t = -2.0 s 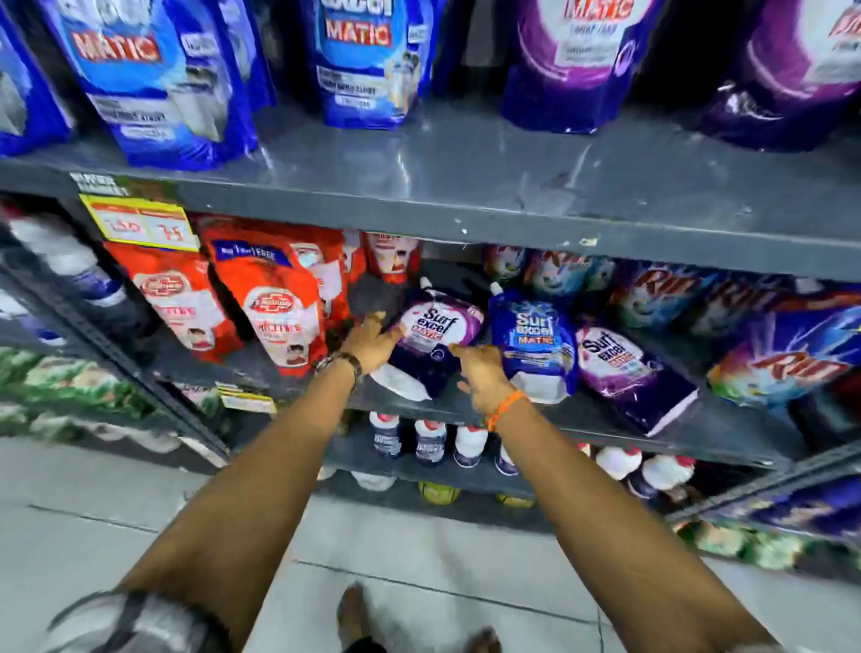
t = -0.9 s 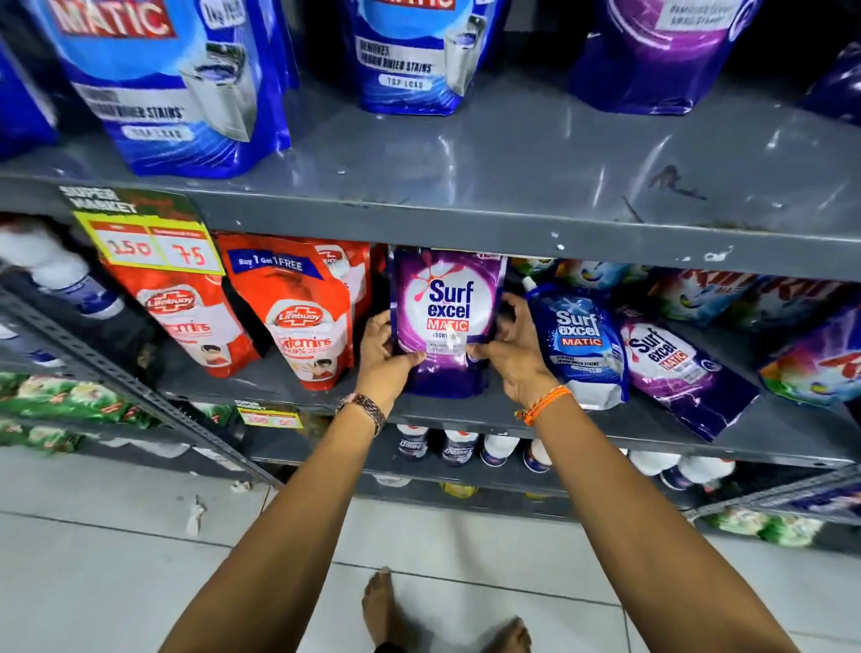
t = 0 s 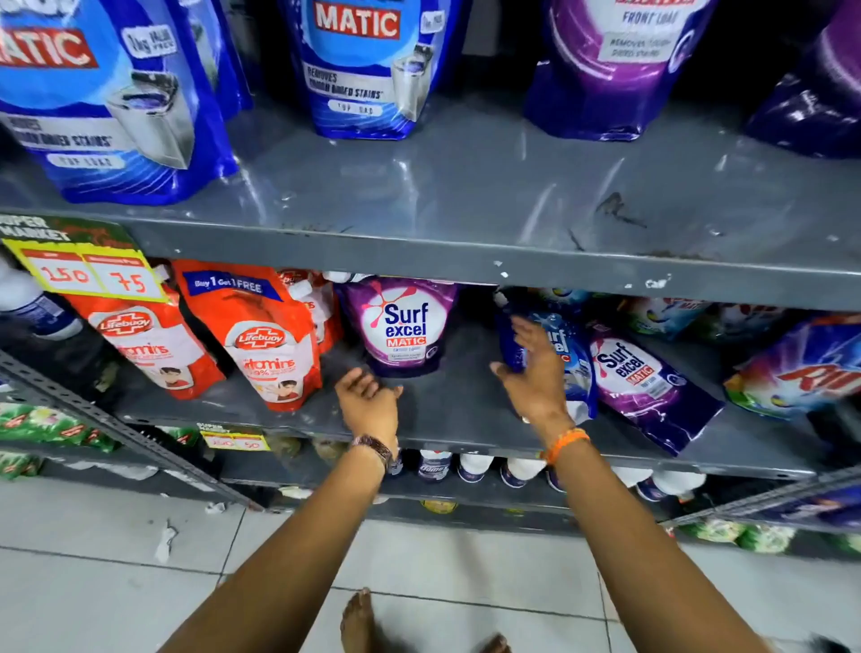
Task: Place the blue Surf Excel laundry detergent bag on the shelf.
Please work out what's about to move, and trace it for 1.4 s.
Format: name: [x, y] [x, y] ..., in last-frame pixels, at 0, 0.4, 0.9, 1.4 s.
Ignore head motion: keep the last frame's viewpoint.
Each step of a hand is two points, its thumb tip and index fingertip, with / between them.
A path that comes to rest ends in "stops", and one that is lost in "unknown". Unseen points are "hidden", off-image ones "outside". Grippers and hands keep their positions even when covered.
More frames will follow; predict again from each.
blue Surf Excel detergent pouch: [554, 361] [551, 348] [553, 357] [549, 327]
left hand: [396, 391]/[371, 371] [535, 352]/[528, 345] [548, 383]/[521, 336] [512, 343]/[486, 281]
right hand: [494, 368]/[511, 325] [556, 356]/[581, 351] [567, 400]/[581, 373] [559, 373]/[596, 326]

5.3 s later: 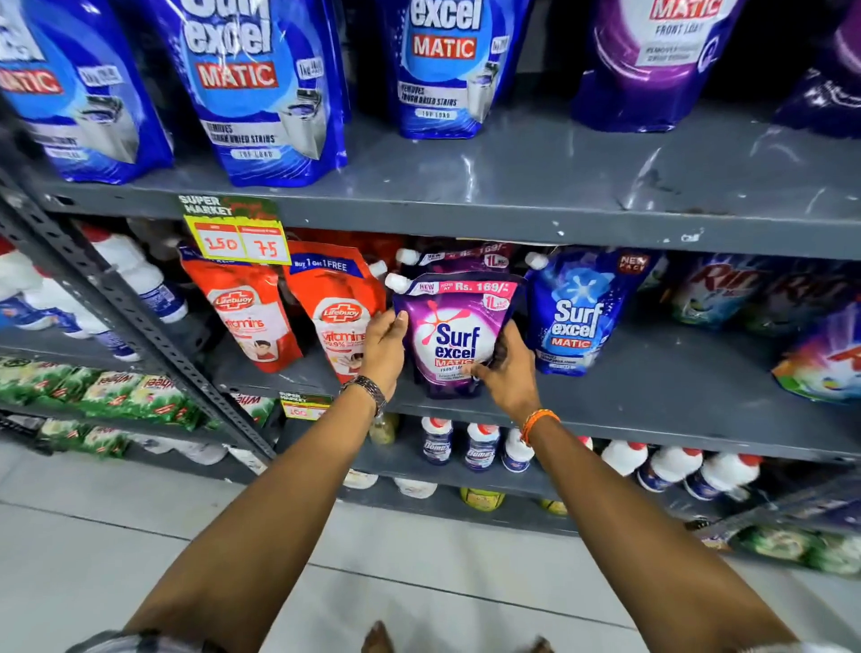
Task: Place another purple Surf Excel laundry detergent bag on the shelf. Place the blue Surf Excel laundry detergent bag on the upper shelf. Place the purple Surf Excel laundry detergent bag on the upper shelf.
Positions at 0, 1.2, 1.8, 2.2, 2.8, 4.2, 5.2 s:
blue Surf Excel detergent pouch: [576, 314] [572, 315] [618, 402] [618, 176] [472, 26] [453, 67] [453, 67]
purple Surf Excel detergent pouch: [452, 337] [463, 350] [463, 350] [463, 350] [463, 350] [455, 325] [593, 352]
left hand: [407, 318]/[418, 323] [588, 365]/[542, 315] [625, 482]/[577, 380] [608, 321]/[550, 183] [473, 151]/[418, 53] [464, 387]/[422, 336] [590, 474]/[533, 371]
right hand: [465, 372]/[485, 331] [594, 322]/[598, 302] [659, 411]/[662, 383] [694, 166]/[701, 121] outside [489, 333]/[493, 312] [675, 325]/[679, 300]

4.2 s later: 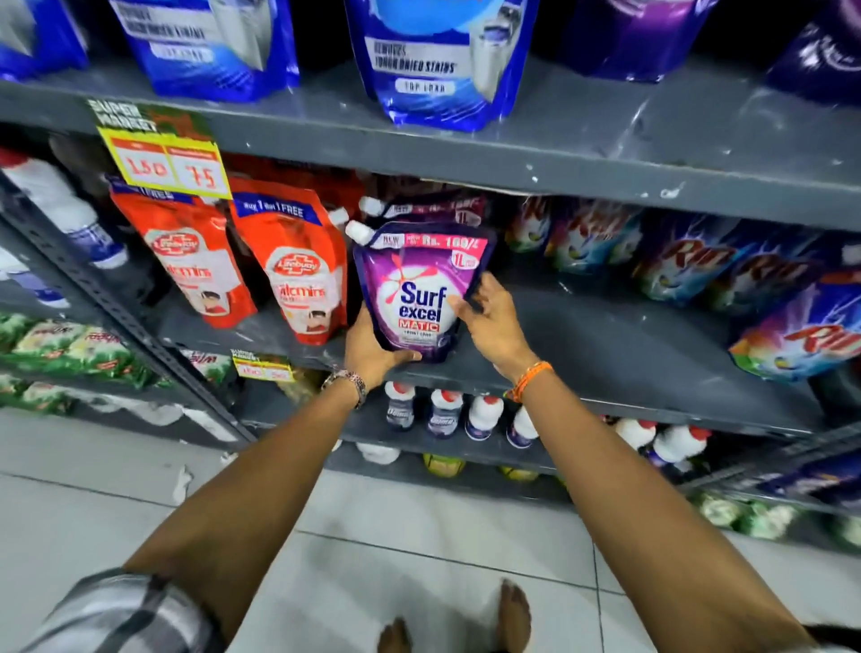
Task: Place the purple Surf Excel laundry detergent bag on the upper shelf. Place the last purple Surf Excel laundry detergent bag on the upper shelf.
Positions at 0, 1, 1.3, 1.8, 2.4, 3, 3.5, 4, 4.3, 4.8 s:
purple Surf Excel detergent pouch: [430, 210] [430, 210] [430, 210] [430, 210] [430, 210] [434, 261] [429, 270] [467, 351] [597, 447] outside
purple Surf Excel detergent pouch: [420, 294] [556, 315] outside outside [683, 34] stops
left hand: [426, 359]/[386, 305] [546, 441]/[494, 336] [697, 221]/[637, 100] [707, 127]/[663, 32] [646, 175]/[603, 26] [438, 328]/[408, 287] [428, 324]/[398, 282] [463, 408]/[431, 359] [551, 505]/[511, 435] outside
right hand: [454, 303]/[459, 282] [640, 286]/[646, 259] outside outside outside [483, 271]/[501, 254] [464, 255]/[461, 249] [505, 328]/[500, 329] [637, 421]/[624, 411] outside

